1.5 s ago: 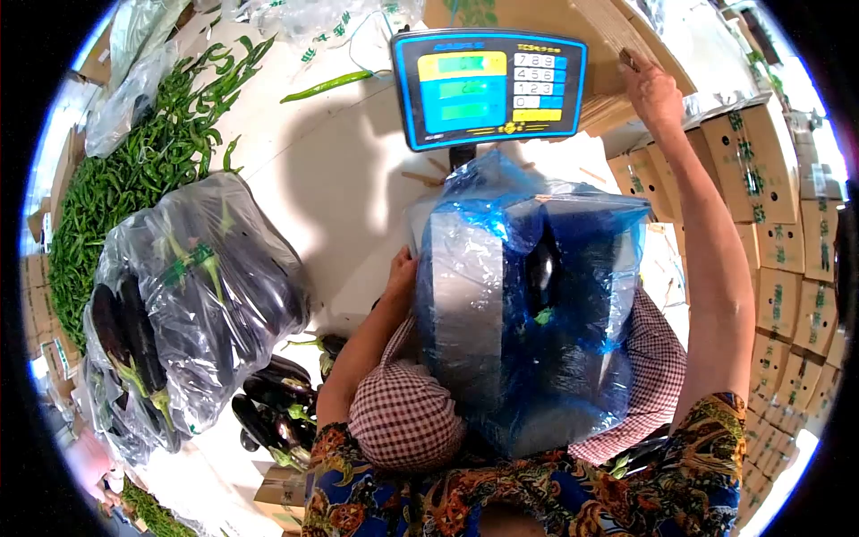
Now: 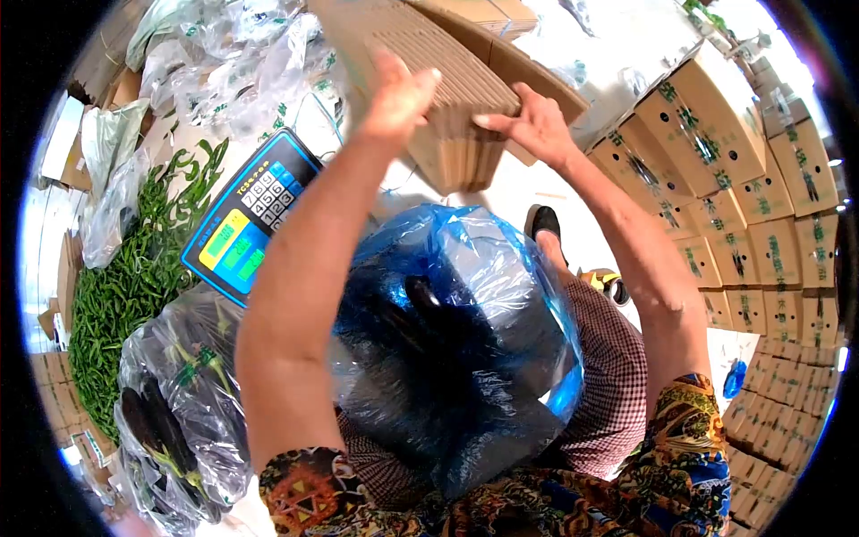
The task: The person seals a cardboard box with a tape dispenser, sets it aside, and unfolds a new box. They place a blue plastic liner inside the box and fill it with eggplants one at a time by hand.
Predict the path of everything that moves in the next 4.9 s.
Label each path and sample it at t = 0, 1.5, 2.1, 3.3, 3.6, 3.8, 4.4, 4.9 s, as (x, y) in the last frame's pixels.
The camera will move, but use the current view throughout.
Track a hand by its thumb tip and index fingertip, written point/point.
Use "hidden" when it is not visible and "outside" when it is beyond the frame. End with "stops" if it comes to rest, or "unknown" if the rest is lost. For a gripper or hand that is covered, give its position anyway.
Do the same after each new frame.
stack of flattened cardboard boxes: (423, 81) (315, 107) (281, 156) hidden hidden hidden hidden (285, 307)
box with blue plastic liner: (450, 342) (450, 342) (450, 342) (429, 372) (424, 384) (421, 405) (413, 403) (386, 425)
left hand: (439, 72)/(405, 59) (328, 127)/(319, 124) (237, 402)/(236, 387) (377, 461)/(359, 443) (360, 461)/(347, 443) (308, 440)/(301, 418) (313, 388)/(316, 369) (300, 406)/(299, 398)
right hand: (477, 123)/(507, 102) (378, 98)/(384, 64) (379, 128)/(399, 91) (480, 328)/(467, 298) (474, 384)/(464, 345) (473, 491)/(462, 436) (461, 484)/(430, 476) (476, 506)/(439, 485)

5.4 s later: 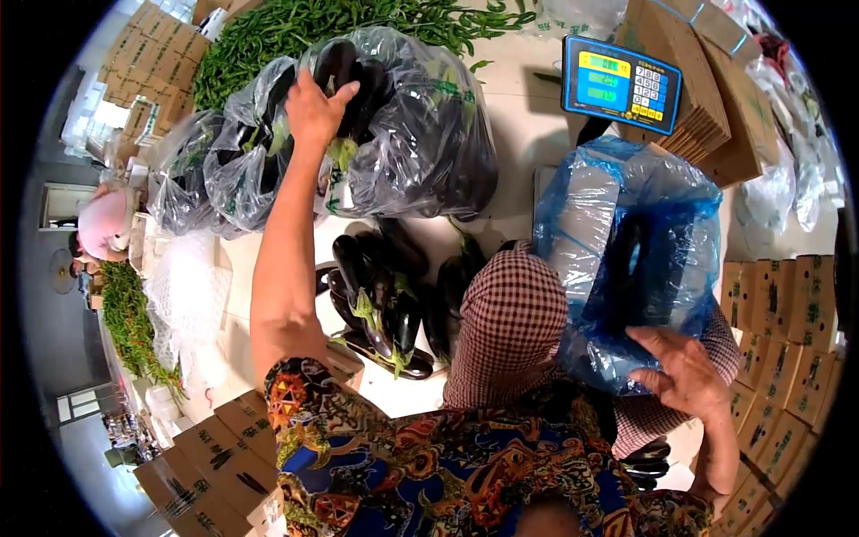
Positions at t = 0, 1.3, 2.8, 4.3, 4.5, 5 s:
dark purple eggplant: (331, 70) (635, 309) (633, 299) hidden hidden hidden
large glossy eggplant with green stem: (365, 97) (365, 97) (349, 96) (612, 144) (599, 127) (452, 79)
left hand: (351, 84)/(310, 70) (616, 276)/(633, 261) (423, 109)/(415, 73) (621, 170)/(630, 188) (632, 200)/(618, 175) (480, 231)/(490, 135)
right hand: (635, 374)/(636, 330) (625, 285)/(650, 261) (624, 284)/(633, 259) (685, 276)/(666, 235) (677, 270)/(655, 219) (603, 278)/(578, 232)

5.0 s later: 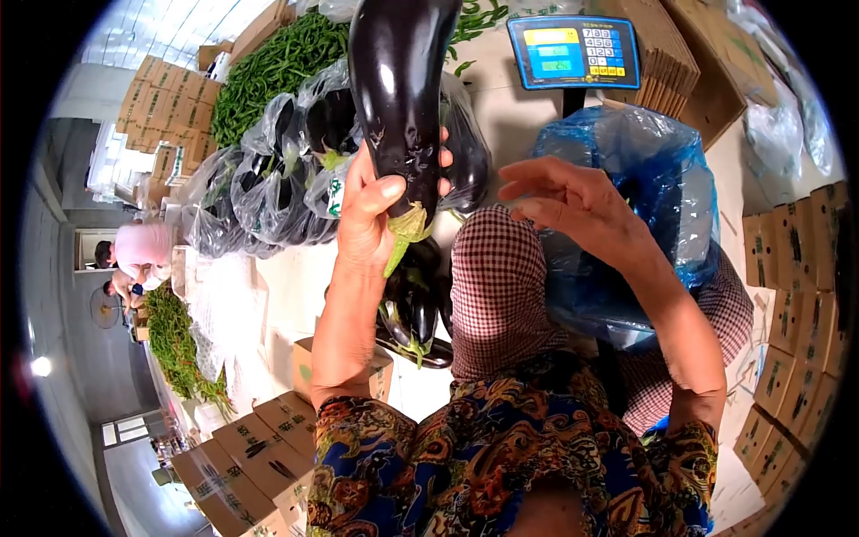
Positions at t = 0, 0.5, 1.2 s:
large glossy eggplant with green stem: (400, 87) (375, 135) (346, 137)
left hand: (399, 177)/(418, 119) (401, 200)/(411, 152) (413, 204)/(362, 156)
right hand: (526, 203)/(508, 176) (502, 233)/(489, 204) (501, 239)/(486, 212)

